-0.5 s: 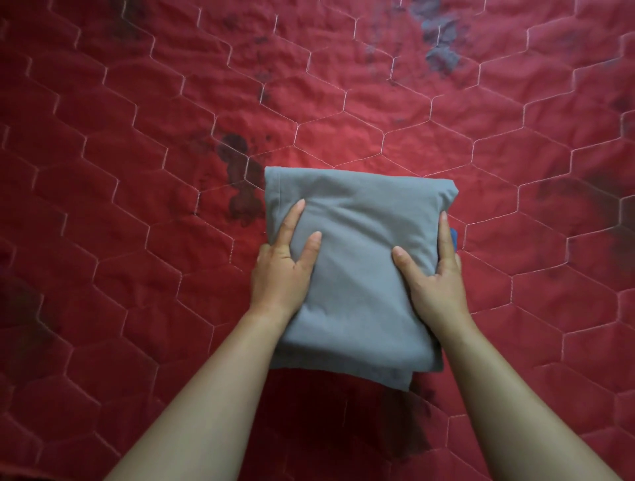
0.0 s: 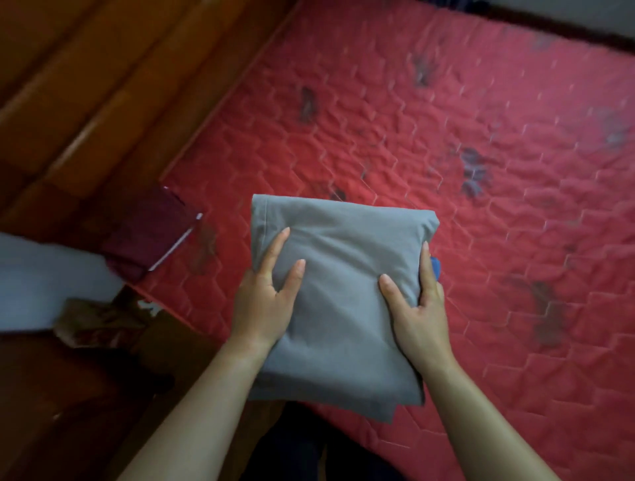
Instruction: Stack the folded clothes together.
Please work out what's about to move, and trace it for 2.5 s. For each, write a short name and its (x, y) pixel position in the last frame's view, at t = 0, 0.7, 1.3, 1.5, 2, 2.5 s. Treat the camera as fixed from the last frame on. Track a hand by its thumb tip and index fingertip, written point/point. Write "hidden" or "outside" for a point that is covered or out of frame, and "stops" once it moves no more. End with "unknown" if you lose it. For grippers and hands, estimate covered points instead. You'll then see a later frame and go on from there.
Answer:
folded gray garment: (342, 300) outside outside outside (71, 213) (112, 223)
left hand: (304, 262)/(288, 226) outside outside outside (54, 222)/(30, 222) (95, 231)/(73, 231)
right hand: (380, 276)/(425, 236) outside outside outside (78, 187)/(80, 159) (114, 202)/(119, 174)

